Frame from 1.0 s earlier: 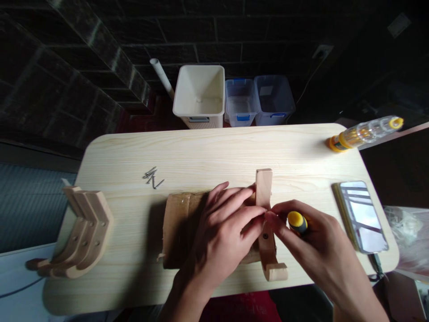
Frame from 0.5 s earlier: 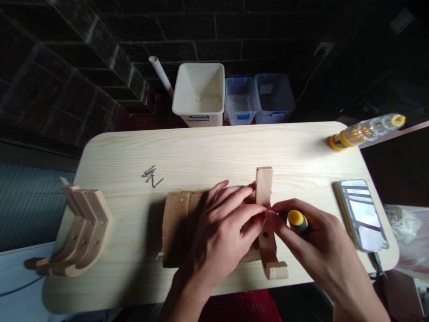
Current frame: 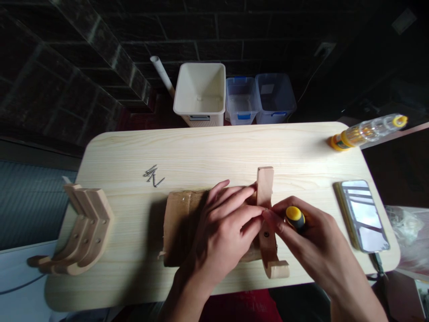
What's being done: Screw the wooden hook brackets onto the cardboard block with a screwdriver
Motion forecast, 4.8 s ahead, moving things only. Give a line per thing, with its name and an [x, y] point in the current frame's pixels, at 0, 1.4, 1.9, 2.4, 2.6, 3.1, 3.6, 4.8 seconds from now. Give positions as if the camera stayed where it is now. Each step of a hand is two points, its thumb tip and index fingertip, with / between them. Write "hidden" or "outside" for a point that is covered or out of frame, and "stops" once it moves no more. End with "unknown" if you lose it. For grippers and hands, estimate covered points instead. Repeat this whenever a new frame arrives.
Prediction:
yellow and black screwdriver: [295, 218] [291, 213] [290, 211] [291, 210] [291, 209] [342, 210] [340, 231] [322, 230]
left hand: [258, 210]/[264, 216] [260, 208]/[267, 215] [262, 209]/[267, 217] [263, 208]/[267, 216] [263, 208]/[267, 216] [266, 213]/[269, 215] [264, 213]/[267, 219] [266, 217]/[270, 219]
right hand: [267, 220]/[271, 224] [267, 216]/[276, 222] [269, 217]/[273, 221] [269, 216]/[275, 220] [270, 215]/[275, 222] [349, 197]/[317, 192] [321, 236]/[324, 218] [306, 239]/[309, 227]

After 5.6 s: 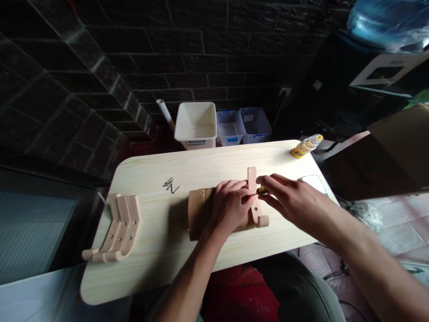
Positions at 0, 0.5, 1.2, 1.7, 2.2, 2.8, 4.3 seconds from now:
right hand: [264, 195]/[259, 190] [268, 188]/[270, 197] [259, 187]/[257, 190] [262, 191]/[262, 188] [260, 191]/[260, 187] [264, 188]/[260, 188] [263, 186]/[262, 188]

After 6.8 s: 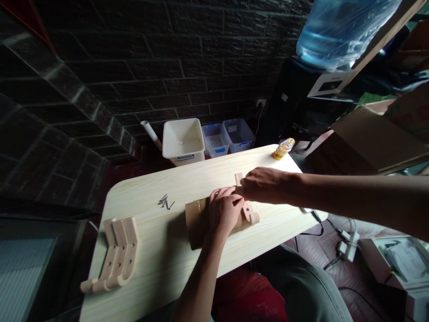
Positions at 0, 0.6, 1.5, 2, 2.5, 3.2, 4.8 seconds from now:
right hand: [244, 194]/[251, 195] [251, 195]/[253, 187] [249, 192]/[254, 190] [252, 192]/[252, 192] [254, 194]/[246, 186] stops

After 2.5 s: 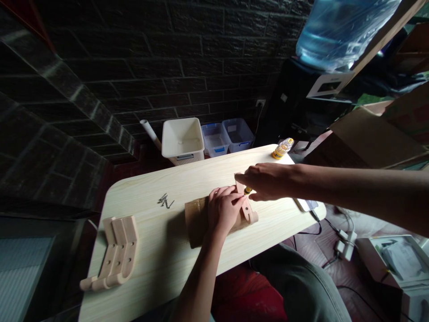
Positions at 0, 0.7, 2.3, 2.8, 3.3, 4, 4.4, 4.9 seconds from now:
right hand: [253, 193]/[245, 185] [248, 195]/[245, 187] [251, 194]/[246, 187] [246, 190]/[249, 188] [249, 191]/[252, 191] [244, 190]/[249, 193] [245, 191]/[249, 196] [248, 191]/[245, 191]

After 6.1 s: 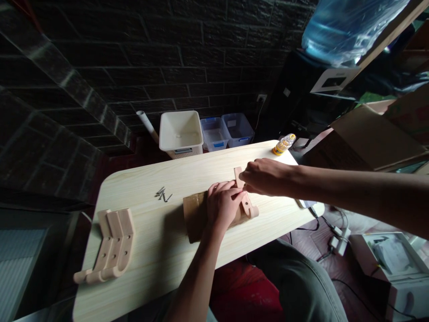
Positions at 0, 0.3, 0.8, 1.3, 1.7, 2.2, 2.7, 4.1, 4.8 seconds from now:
right hand: [250, 185]/[254, 186] [252, 188]/[251, 182] [247, 184]/[246, 183] [253, 187]/[249, 180] [248, 186]/[255, 182] [250, 183]/[250, 184] [248, 187]/[254, 186] [250, 182]/[251, 184] [250, 189]/[248, 178]

